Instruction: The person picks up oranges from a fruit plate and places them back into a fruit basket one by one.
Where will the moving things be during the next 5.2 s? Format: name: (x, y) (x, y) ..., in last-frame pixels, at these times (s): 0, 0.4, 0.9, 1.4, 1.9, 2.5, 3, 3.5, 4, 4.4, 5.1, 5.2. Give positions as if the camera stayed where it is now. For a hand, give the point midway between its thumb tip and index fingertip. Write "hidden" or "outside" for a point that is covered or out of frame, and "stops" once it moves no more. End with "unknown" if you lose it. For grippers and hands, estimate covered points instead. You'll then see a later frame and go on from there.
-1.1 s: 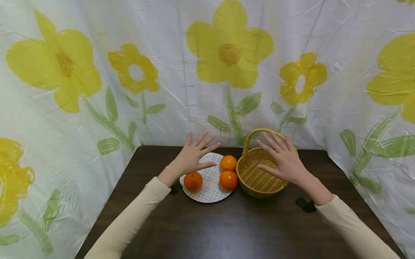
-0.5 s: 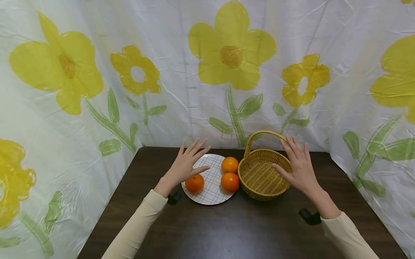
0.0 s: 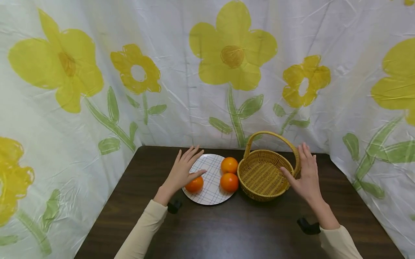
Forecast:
dark orange fruit: (195, 183) (195, 183) (195, 183) (195, 183) (195, 183) (195, 183) (194, 182) (197, 181) (202, 181) (204, 179) (210, 175) (211, 174)
left hand: (202, 161) (198, 166) (195, 172) (193, 176) (192, 178) (193, 180) (193, 180) (196, 179) (201, 178) (203, 177) (209, 173) (211, 172)
right hand: (289, 159) (291, 163) (292, 170) (291, 174) (289, 178) (286, 181) stops

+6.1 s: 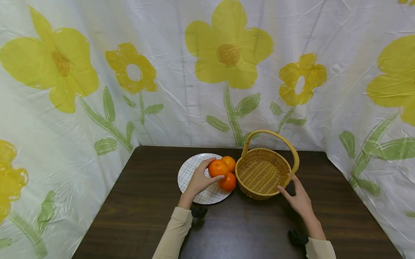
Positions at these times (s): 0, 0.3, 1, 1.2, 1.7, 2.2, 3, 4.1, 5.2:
dark orange fruit: (218, 170) (221, 169) (231, 167) (233, 167) (238, 166) (239, 164) (245, 163) (250, 165) (251, 168)
left hand: (218, 167) (220, 166) (231, 164) (234, 164) (239, 164) (241, 162) (246, 160) (251, 163) (253, 167)

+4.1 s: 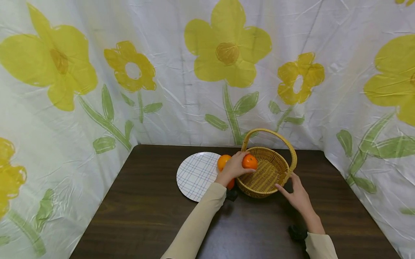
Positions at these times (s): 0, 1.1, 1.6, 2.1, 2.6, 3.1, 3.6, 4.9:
left hand: (250, 161) (252, 166) (252, 166) (251, 165) (249, 164) (246, 164) (243, 167) (235, 176)

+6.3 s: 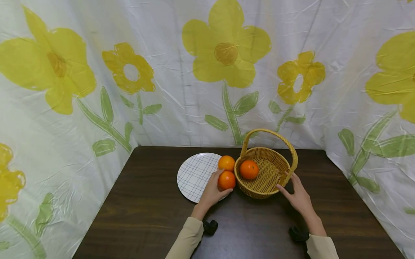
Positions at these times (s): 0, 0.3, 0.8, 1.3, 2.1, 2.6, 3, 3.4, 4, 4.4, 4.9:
dark orange fruit: (226, 181) (226, 181) (226, 181) (226, 178) (231, 173) (238, 172) (243, 172) (248, 172) (254, 173) (257, 174) (261, 175)
left hand: (226, 180) (226, 180) (227, 180) (226, 178) (231, 172) (238, 171) (243, 171) (249, 171) (256, 172) (258, 173) (262, 174)

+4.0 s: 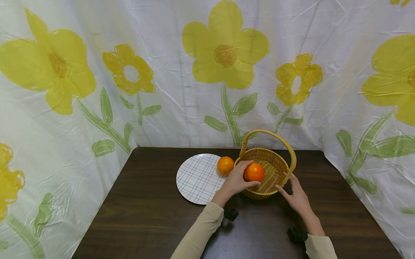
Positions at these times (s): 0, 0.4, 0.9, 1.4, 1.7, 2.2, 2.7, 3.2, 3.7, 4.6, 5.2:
dark orange fruit: (254, 173) (256, 175) (260, 176) (263, 176) (265, 176) (268, 176) (269, 177) (269, 179) (268, 178) stops
left hand: (255, 172) (257, 173) (261, 174) (264, 174) (266, 175) (269, 175) (270, 177) (269, 177) (268, 176) (268, 177) (264, 175)

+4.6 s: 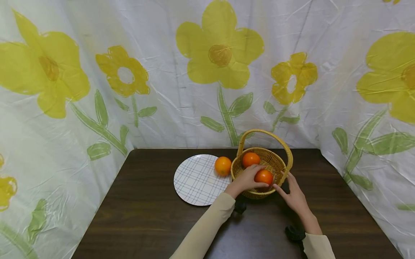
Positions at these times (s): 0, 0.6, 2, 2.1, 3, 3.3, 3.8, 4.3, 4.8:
left hand: (265, 176) (261, 175) (247, 176) (246, 177) (236, 175) (232, 174) (227, 170) (225, 167) (223, 163)

